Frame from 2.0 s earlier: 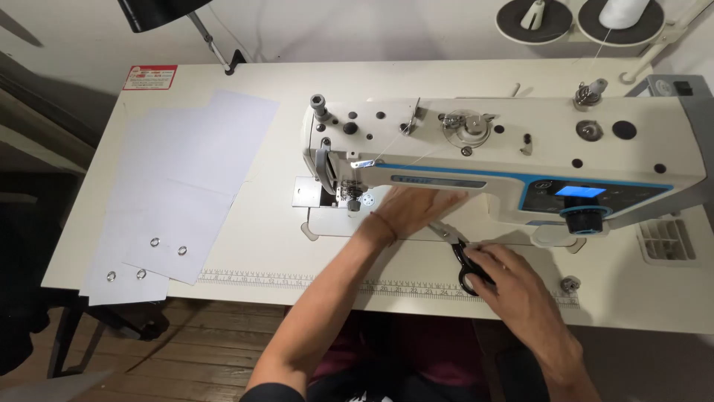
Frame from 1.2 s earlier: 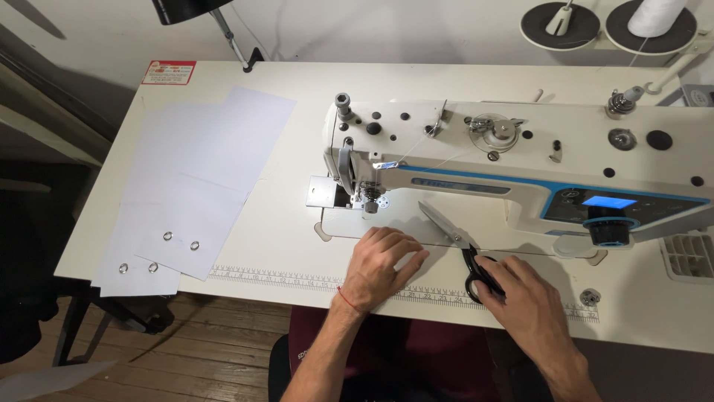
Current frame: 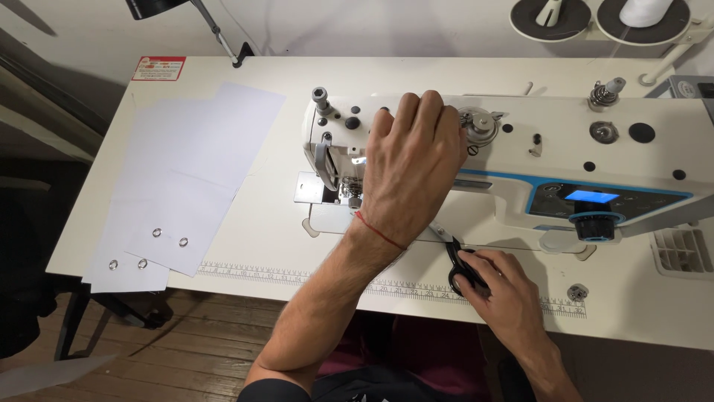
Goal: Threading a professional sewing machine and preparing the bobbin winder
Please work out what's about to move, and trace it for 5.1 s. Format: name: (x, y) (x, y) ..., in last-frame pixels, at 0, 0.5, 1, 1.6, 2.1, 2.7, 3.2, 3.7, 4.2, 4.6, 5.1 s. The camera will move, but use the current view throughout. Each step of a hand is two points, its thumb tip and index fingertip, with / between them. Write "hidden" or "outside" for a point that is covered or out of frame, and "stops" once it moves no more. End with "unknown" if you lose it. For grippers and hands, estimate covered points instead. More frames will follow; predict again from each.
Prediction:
left hand: (448, 121)/(441, 137) (448, 117)/(443, 142) (444, 119)/(443, 144) (445, 121)/(447, 140) (446, 138)/(467, 131) (447, 136)/(467, 133) (454, 149)/(470, 135) (454, 145)/(468, 135) (450, 144)/(467, 139) (441, 146)/(466, 143) (444, 144)/(465, 146)
right hand: (459, 277)/(461, 252) (459, 276)/(463, 253) (459, 277)/(463, 253) (478, 189)/(506, 138) (481, 166)/(501, 138) (475, 179)/(512, 119) (479, 174)/(509, 128) (481, 173)/(512, 130) stops

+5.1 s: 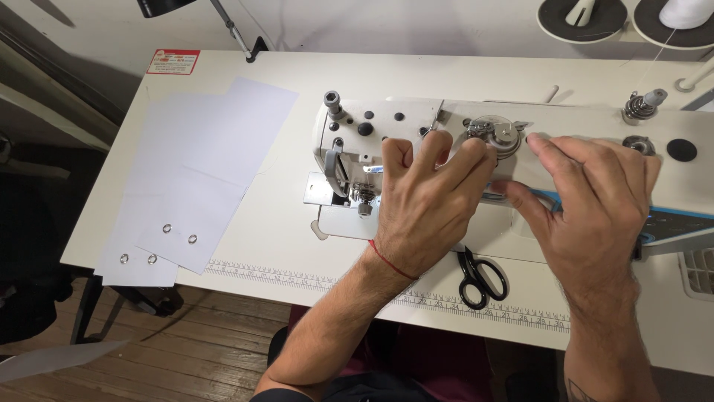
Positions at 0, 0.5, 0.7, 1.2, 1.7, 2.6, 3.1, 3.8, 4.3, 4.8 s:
white sewing thread: (494, 147) (492, 149) (490, 158) (484, 165) (484, 166) (484, 167) (481, 166) (407, 144) stops
left hand: (457, 155)/(479, 157) (475, 151)/(484, 155) (486, 158)/(481, 165) (467, 169)/(483, 165) (467, 174)/(481, 168) (467, 175)/(481, 167) (463, 178)/(482, 167) (478, 192)/(483, 165) stops
right hand: (500, 186)/(532, 140) (502, 183)/(535, 138) (500, 184)/(534, 140) (499, 183)/(556, 128) (500, 180)/(556, 132) (498, 181)/(553, 135) (500, 176)/(520, 158) (494, 175)/(515, 156) stops

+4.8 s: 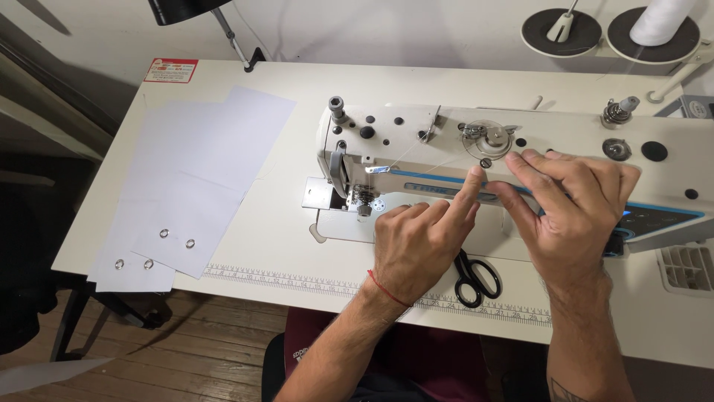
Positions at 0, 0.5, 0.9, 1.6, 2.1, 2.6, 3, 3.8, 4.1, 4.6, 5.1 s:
white sewing thread: (407, 150) (407, 150) (407, 150) (407, 150) (407, 150) (407, 150) (407, 150) (463, 137) (466, 148) (472, 168) (448, 198)
left hand: (474, 197)/(479, 170) (471, 198)/(479, 170) (494, 223)/(476, 172) (496, 230)/(476, 175) (493, 235)/(475, 175) (491, 233)/(475, 175) (491, 232)/(475, 176) (472, 155)/(448, 155) (466, 159)/(452, 162) (514, 199)/(482, 146) (448, 264)/(419, 257)
right hand: (489, 180)/(508, 157) (488, 180)/(508, 157) (486, 179)/(506, 158) (485, 179)/(507, 157) (483, 178)/(503, 154) (485, 179)/(506, 156) (487, 179)/(507, 156) (491, 182)/(508, 162) (464, 226)/(477, 216) (423, 227)/(432, 237) (478, 198)/(452, 175)

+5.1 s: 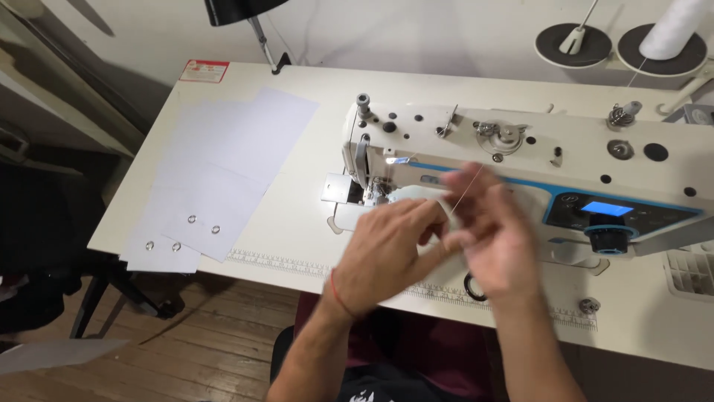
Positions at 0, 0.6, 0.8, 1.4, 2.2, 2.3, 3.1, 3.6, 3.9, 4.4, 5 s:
white sewing thread: (465, 190) (487, 185) (474, 177) (493, 170) (495, 170) (495, 169) (509, 151) (508, 154) (508, 154) (516, 143) (518, 130)
left hand: (466, 243)/(438, 240) (489, 213)/(462, 197) (479, 211)/(462, 157) (474, 133)/(486, 139) (466, 120)/(483, 132) (467, 122)/(483, 132) (471, 120)/(484, 137) (468, 122)/(482, 137) (472, 123)/(483, 140) (483, 120)/(482, 140) (473, 123)/(480, 138)
right hand: (493, 189)/(470, 169) (478, 217)/(471, 194) (478, 205)/(480, 163) (520, 223)/(518, 176) (530, 227)/(521, 178) (532, 229)/(522, 180) (513, 170)/(519, 152) (521, 167)/(514, 157) (527, 156)/(513, 158) (534, 160)/(533, 143) (541, 145)/(529, 132)

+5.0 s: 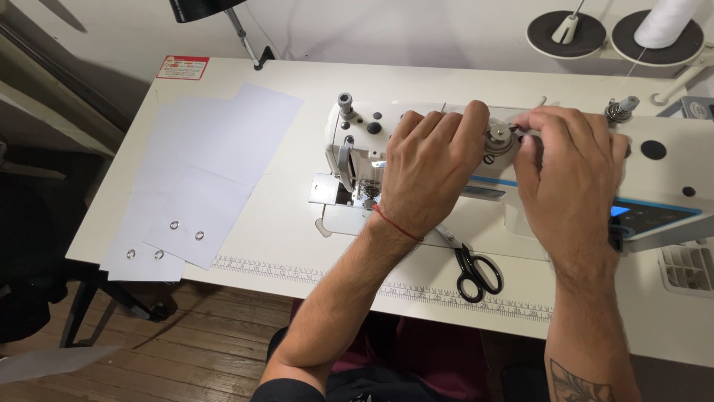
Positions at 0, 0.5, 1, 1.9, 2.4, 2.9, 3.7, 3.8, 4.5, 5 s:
left hand: (459, 120)/(467, 136) (448, 125)/(466, 134) (450, 122)/(466, 140) (453, 119)/(467, 134) (442, 123)/(468, 133) (438, 127)/(466, 134) (445, 122)/(466, 137) (442, 124)/(464, 139) (429, 129)/(466, 140) (457, 129)/(462, 144)
right hand: (532, 141)/(519, 126) (537, 145)/(519, 127) (524, 128)/(519, 124) (523, 121)/(520, 125) (522, 119)/(521, 124) (521, 120)/(520, 124) (521, 120)/(521, 123) (522, 119)/(520, 124) (519, 119)/(521, 124) (518, 114)/(521, 122)

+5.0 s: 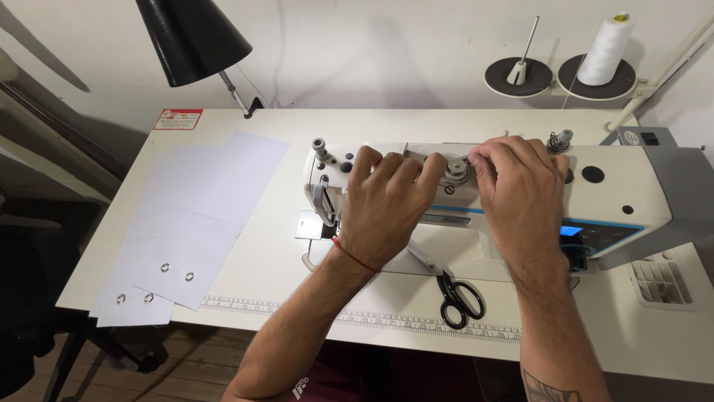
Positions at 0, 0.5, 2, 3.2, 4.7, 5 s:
left hand: (418, 167)/(421, 181) (417, 170)/(423, 177) (414, 170)/(422, 174) (419, 169)/(421, 174) (425, 172)/(436, 157) (424, 172)/(434, 162)

